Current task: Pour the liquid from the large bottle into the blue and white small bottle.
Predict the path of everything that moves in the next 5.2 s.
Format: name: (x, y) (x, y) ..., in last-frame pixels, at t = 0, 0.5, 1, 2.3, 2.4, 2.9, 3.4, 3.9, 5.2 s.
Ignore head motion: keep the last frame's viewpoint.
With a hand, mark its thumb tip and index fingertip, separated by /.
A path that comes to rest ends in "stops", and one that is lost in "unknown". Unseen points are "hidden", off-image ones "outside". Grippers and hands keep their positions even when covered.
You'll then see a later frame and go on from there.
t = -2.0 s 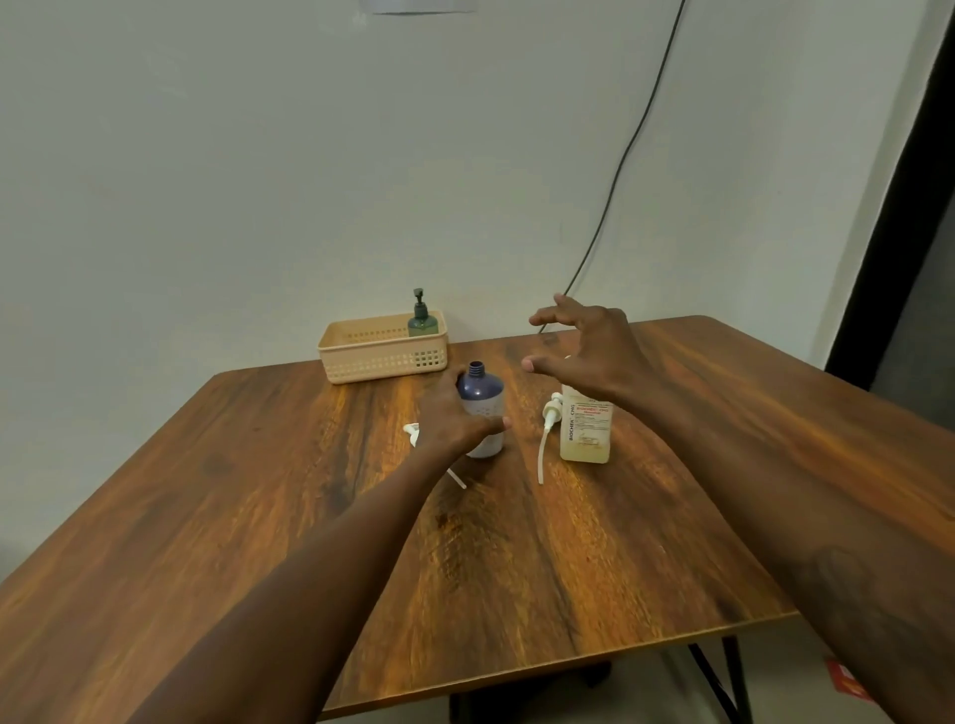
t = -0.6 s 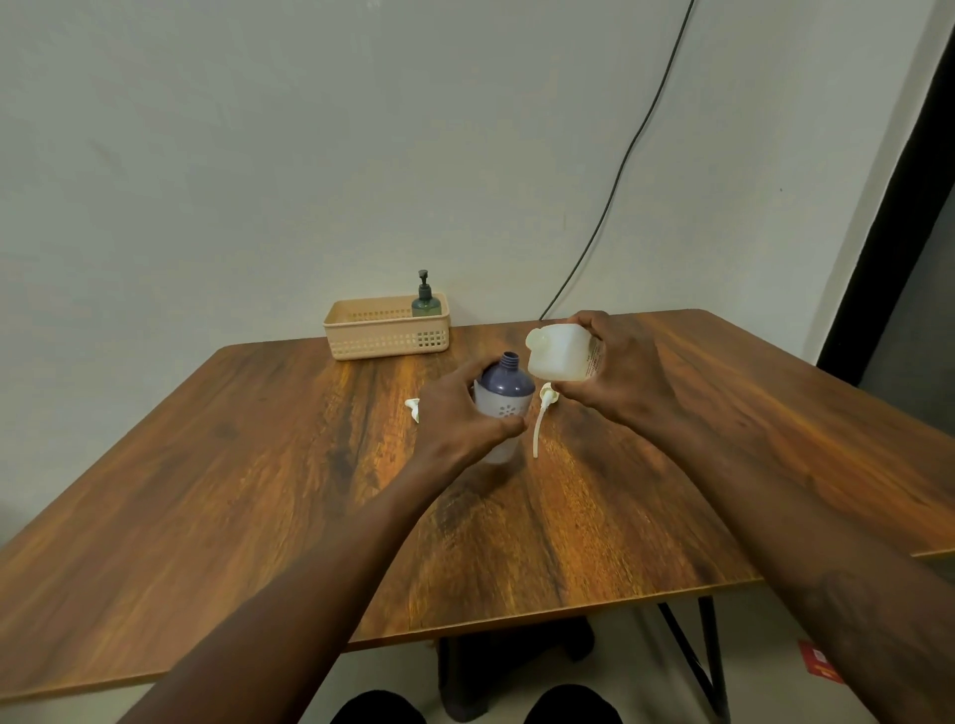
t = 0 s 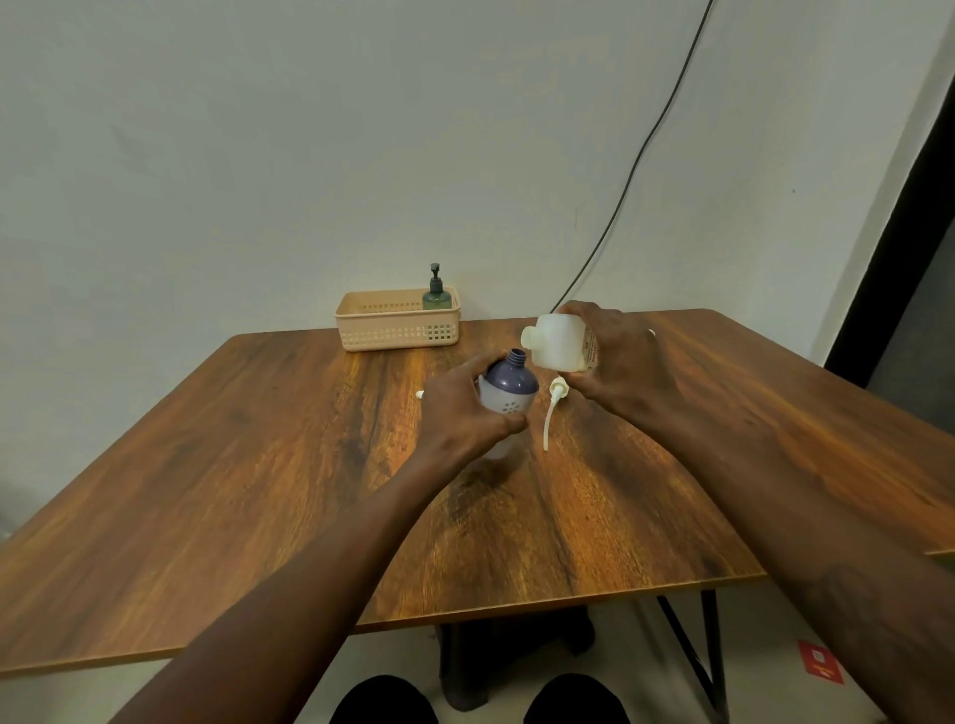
large translucent rectangular bottle: (582, 343) (587, 345) (583, 343) (584, 334) (585, 334) (585, 332) (582, 329) (583, 327) (583, 320)
right hand: (555, 375)/(569, 312) (563, 382)/(563, 316) (561, 383)/(556, 320) (565, 381)/(547, 318) (565, 381)/(546, 318) (565, 378)/(544, 318) (564, 376)/(541, 318) stops

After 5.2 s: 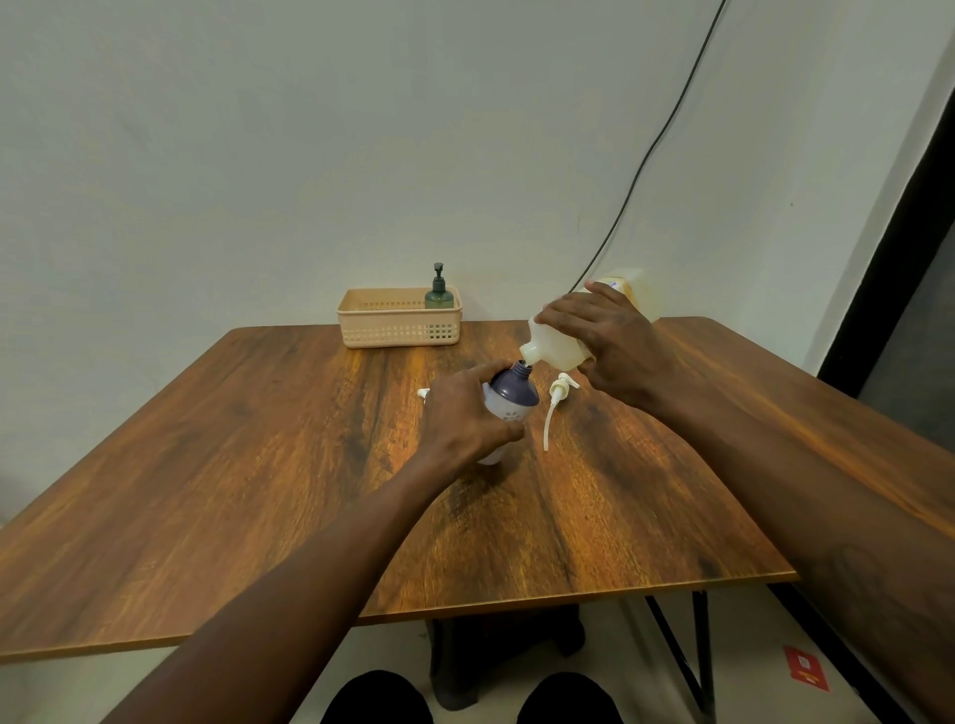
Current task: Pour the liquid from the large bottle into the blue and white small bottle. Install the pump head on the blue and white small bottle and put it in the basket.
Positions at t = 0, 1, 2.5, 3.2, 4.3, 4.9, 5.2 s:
small blue and white bottle: (507, 409) (505, 410) (513, 398) (429, 383) (386, 396) (435, 400) (444, 373)
large translucent rectangular bottle: (588, 322) (587, 308) (614, 395) (614, 384) stops
white pump head with short tube: (422, 394) (422, 394) (422, 394) (422, 394) (439, 305) (467, 259) (449, 280)
left hand: (528, 425)/(507, 358) (529, 426)/(508, 359) (537, 415)/(512, 348) (456, 394)/(425, 334) (409, 408)/(380, 347) (463, 415)/(438, 348) (472, 382)/(437, 315)
right hand: (576, 369)/(544, 315) (572, 346)/(530, 315) (614, 391)/(635, 347) (497, 367)/(505, 318) (442, 293)/(450, 289) (474, 247)/(479, 242) (452, 281)/(453, 270)

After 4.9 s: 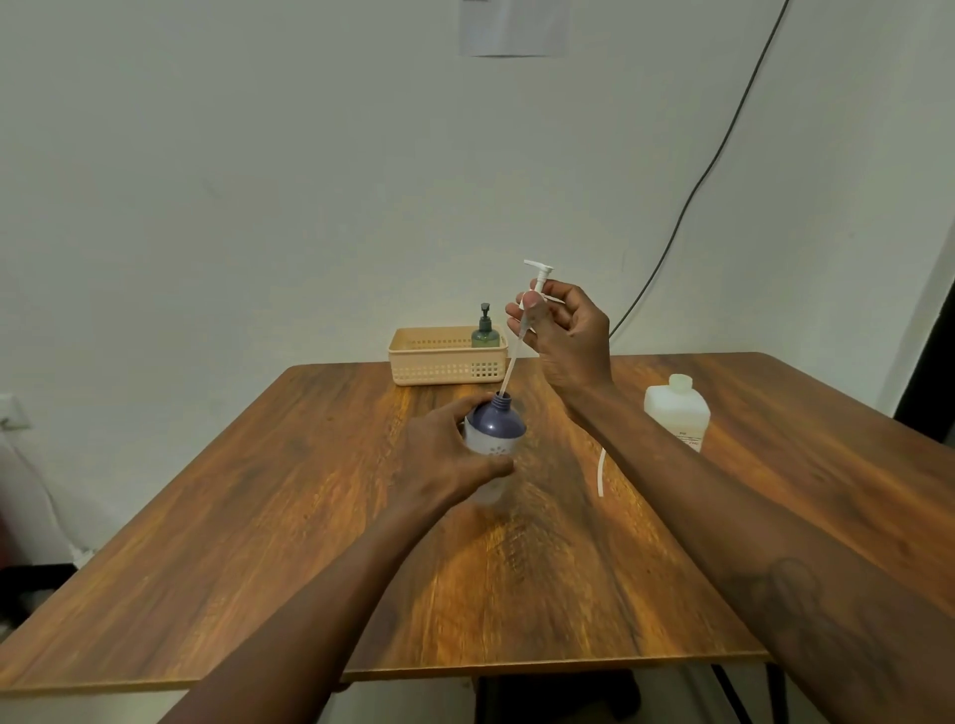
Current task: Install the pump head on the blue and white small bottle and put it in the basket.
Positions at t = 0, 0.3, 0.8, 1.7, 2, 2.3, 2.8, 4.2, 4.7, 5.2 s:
small blue and white bottle: (491, 445) (502, 419) (514, 418) (519, 430) (524, 436) (512, 421) (526, 426) stops
white pump head with short tube: (528, 311) (512, 332) (525, 349) (530, 352) (540, 363) (519, 352) (538, 351) (530, 352) stops
left hand: (520, 460)/(493, 392) (529, 428)/(493, 361) (544, 421)/(466, 330) (544, 426)/(471, 327) (546, 439)/(480, 336) (539, 419)/(460, 325) (547, 428)/(471, 328) (550, 421)/(513, 363) (547, 429)/(521, 381) (548, 420)/(526, 374)
right hand: (530, 296)/(534, 291) (509, 329)/(509, 318) (502, 358)/(523, 345) (515, 363)/(516, 354) (498, 363)/(542, 369) (524, 356)/(508, 344) (506, 353)/(511, 352) (523, 362)/(513, 351) (527, 345)/(519, 340) (502, 335)/(533, 330)

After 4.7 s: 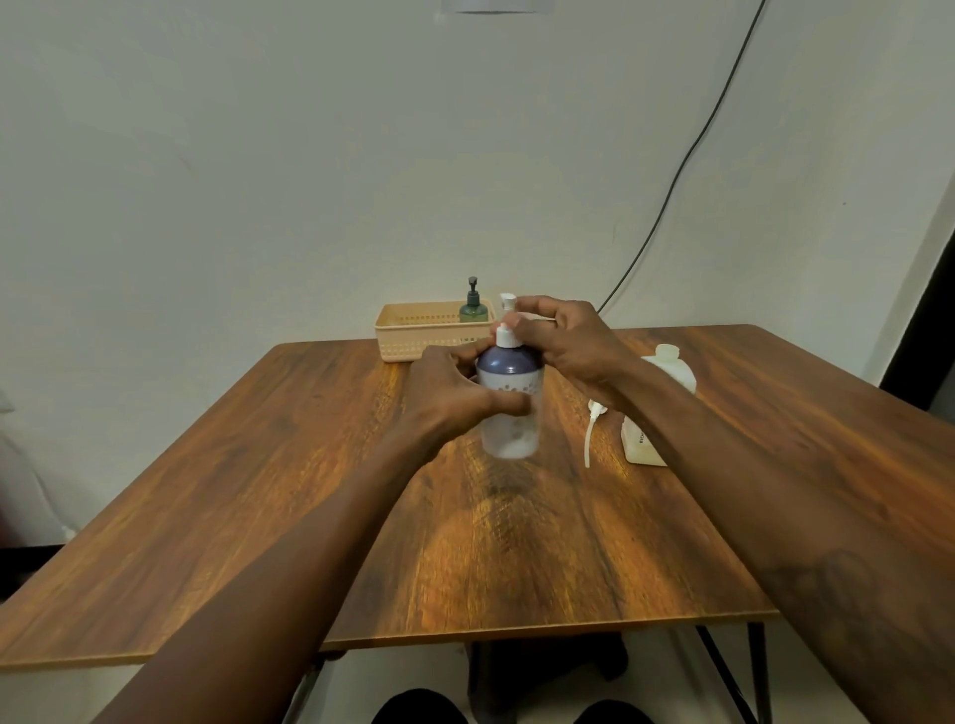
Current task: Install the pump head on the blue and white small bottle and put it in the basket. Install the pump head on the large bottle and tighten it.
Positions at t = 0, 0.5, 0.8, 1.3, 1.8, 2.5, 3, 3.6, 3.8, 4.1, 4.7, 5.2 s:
small blue and white bottle: (510, 399) (509, 395) (485, 385) (442, 358) (404, 278) (391, 306) (397, 317) stops
white pump head with short tube: (507, 327) (510, 325) (478, 316) (438, 298) (403, 234) (386, 274) (392, 286) stops
left hand: (531, 400)/(505, 353) (531, 391)/(510, 345) (500, 378)/(483, 334) (454, 356)/(445, 319) (414, 276)/(398, 248) (395, 297)/(387, 287) (398, 308)/(390, 301) (403, 313)/(378, 288) (421, 320)/(394, 291) (457, 339)/(427, 296) (607, 356)/(574, 294) (690, 397)/(636, 338)
right hand: (510, 315)/(503, 311) (484, 305)/(516, 300) (481, 298)/(469, 288) (429, 294)/(433, 271) (395, 239)/(400, 235) (382, 279)/(388, 278) (386, 292)/(397, 286) (399, 302)/(419, 282) (415, 304)/(439, 275) (457, 322)/(480, 286) (555, 322)/(558, 298) (629, 328)/(632, 320)

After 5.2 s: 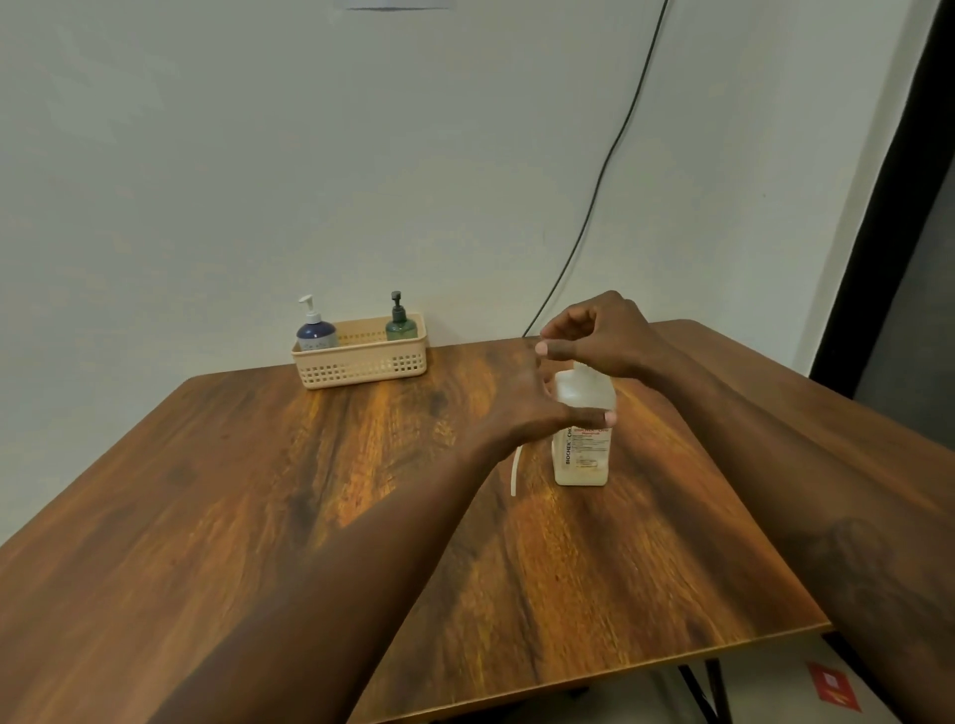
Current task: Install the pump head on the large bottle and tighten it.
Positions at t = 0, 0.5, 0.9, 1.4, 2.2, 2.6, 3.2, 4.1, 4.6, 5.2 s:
large translucent rectangular bottle: (583, 425) (551, 389) (453, 397) (437, 406) (422, 429) (439, 413) (440, 369) (451, 381) stops
white pump head with long tube: (516, 460) (516, 460) (523, 433) (537, 427) (481, 274) (458, 265) (428, 275) (443, 286) stops
left hand: (610, 414)/(555, 350) (568, 401)/(532, 345) (467, 403)/(433, 347) (454, 408)/(420, 351) (440, 432)/(412, 370) (451, 412)/(419, 348) (456, 354)/(418, 308) (469, 362)/(435, 312) stops
right hand: (543, 342)/(547, 333) (573, 331)/(568, 341) (528, 395)/(536, 401) (513, 401)/(525, 392) (502, 234)/(495, 230) (475, 234)/(470, 230) (434, 283)/(438, 271) (437, 296)/(466, 287) (428, 293)/(462, 289) (418, 301)/(461, 292)

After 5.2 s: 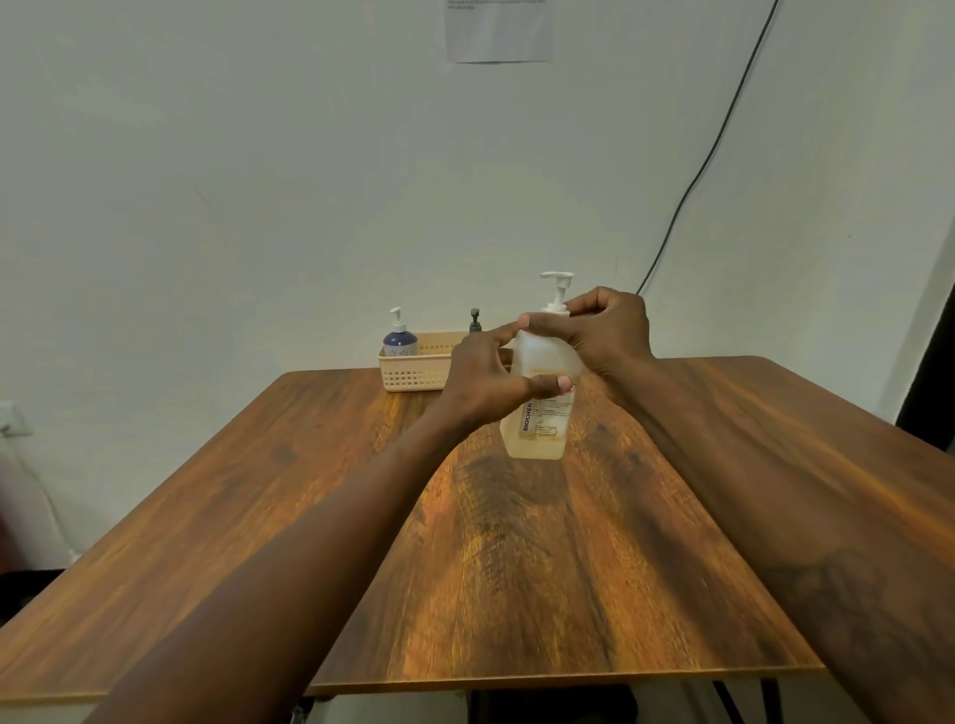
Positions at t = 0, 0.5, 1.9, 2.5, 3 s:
large translucent rectangular bottle: (542, 391) (549, 388) (583, 346) (593, 330) (593, 327)
white pump head with long tube: (557, 306) (551, 303) (587, 299) (596, 299) (594, 296)
left hand: (568, 376)/(530, 323) (571, 378)/(536, 333) (594, 334)/(572, 309) (593, 321)/(581, 306) (594, 319)/(580, 308)
right hand: (524, 316)/(558, 312) (537, 315)/(547, 299) (580, 307)/(590, 297) (591, 302)/(599, 295) (589, 303)/(599, 298)

